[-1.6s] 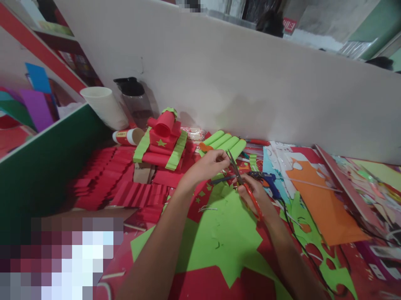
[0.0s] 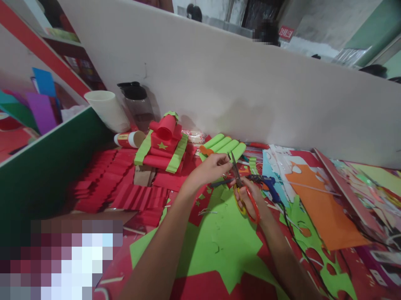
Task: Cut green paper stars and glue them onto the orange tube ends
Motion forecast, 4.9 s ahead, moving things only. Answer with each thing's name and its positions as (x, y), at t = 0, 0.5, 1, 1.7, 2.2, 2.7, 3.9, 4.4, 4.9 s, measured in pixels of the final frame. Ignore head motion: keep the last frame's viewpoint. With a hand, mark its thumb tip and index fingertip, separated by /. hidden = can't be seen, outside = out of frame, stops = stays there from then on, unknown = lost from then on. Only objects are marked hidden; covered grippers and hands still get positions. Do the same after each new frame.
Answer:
red and yellow handled scissors: (241, 185) (240, 185) (240, 184) (252, 179) (253, 179) (255, 178) hidden (242, 183) (241, 183)
small green paper cutout: (231, 160) (232, 160) (232, 160) (235, 180) (234, 178) (234, 165) (234, 160) stops
left hand: (235, 166)/(230, 171) (236, 165)/(232, 169) (236, 165)/(231, 170) (236, 188)/(231, 192) (235, 184)/(233, 186) (237, 172)/(235, 176) (234, 164)/(234, 166) stops
right hand: (239, 186)/(232, 186) (240, 186)/(231, 184) (238, 186)/(231, 185) (238, 183)/(244, 176) (239, 183)/(245, 176) (244, 179)/(246, 173) unknown

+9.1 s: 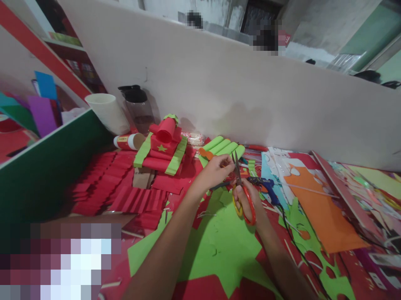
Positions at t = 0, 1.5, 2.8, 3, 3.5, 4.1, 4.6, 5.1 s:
red and yellow handled scissors: (240, 185) hidden (239, 187) (235, 189) (234, 188) (235, 189) (235, 189) (235, 201)
small green paper cutout: (233, 162) (225, 166) (225, 171) (222, 178) (208, 185) hidden hidden hidden
left hand: (237, 166)/(234, 170) (227, 172)/(224, 175) (226, 179)/(224, 183) (222, 184)/(219, 186) (205, 189)/(204, 193) (195, 205)/(200, 209) (191, 203)/(198, 209) (189, 200)/(200, 205)

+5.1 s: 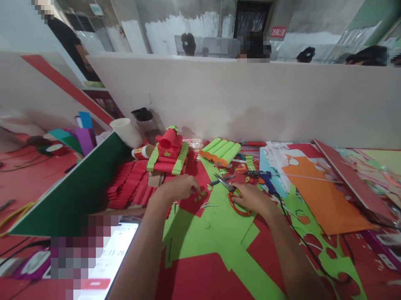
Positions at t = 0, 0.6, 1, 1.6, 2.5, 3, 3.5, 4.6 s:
red and yellow handled scissors: (232, 192) (234, 192) (234, 192) (234, 192) (234, 192) (234, 197) (236, 193) (247, 196)
large green paper sheet: (214, 224) (213, 228) (222, 218) (217, 227) (217, 227) (222, 227) (224, 225) (221, 241)
red paper square: hidden hidden (180, 222) (223, 182) (258, 153) (263, 161) stops
left hand: (190, 192)/(201, 196) (200, 161)/(205, 160) (195, 153)/(200, 154) (211, 185)/(203, 160) (202, 182)/(206, 177) (219, 200)/(223, 195) (222, 193)/(225, 187) (204, 215)/(209, 219)
right hand: (234, 197)/(231, 190) (190, 226)/(186, 211) (178, 233)/(171, 224) (226, 191)/(223, 176) (261, 167)/(266, 157) (232, 183)/(230, 176) (232, 184)/(229, 178) (252, 201)/(242, 184)

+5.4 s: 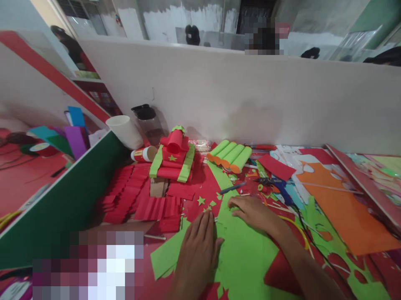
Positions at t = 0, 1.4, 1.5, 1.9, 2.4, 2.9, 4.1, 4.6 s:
dark blue marker pen: (232, 188) (232, 188) (232, 188) (232, 188) (230, 189) (247, 176) (245, 186) (242, 204)
left hand: (220, 238)/(214, 216) (209, 235)/(222, 221) (205, 233)/(220, 220) (205, 226)/(218, 221) (213, 229)/(224, 218) (212, 227)/(222, 219) (221, 231)/(231, 218) (223, 233)/(228, 217)
right hand: (232, 214)/(229, 211) (228, 210)/(229, 210) (227, 210)/(229, 211) (227, 211)/(229, 211) (236, 191)/(227, 187) (242, 179)/(238, 181) (239, 181)/(244, 186) (231, 202)/(233, 204)

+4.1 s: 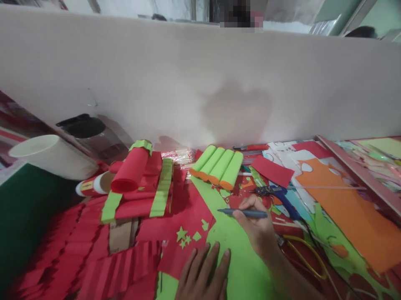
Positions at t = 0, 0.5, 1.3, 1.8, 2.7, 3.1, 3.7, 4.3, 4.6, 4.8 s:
dark blue marker pen: (243, 213) (243, 237) (240, 237) (241, 240) (242, 237) (241, 237) (242, 236) (243, 237) (245, 233) (251, 232)
left hand: (220, 276)/(231, 257) (222, 284)/(226, 257) (216, 279)/(224, 257) (216, 278)/(224, 257) (216, 279)/(225, 258) (216, 279)/(225, 258) (215, 278)/(224, 257) (214, 278)/(224, 257) (214, 278)/(224, 259) (212, 281)/(224, 267)
right hand: (235, 209)/(241, 213) (228, 237)/(231, 237) (228, 239)/(231, 241) (227, 244)/(231, 247) (228, 240)/(231, 243) (228, 240)/(231, 244) (229, 238)/(231, 240) (231, 240)/(236, 244) (232, 231)/(233, 231) (241, 225)/(233, 220)

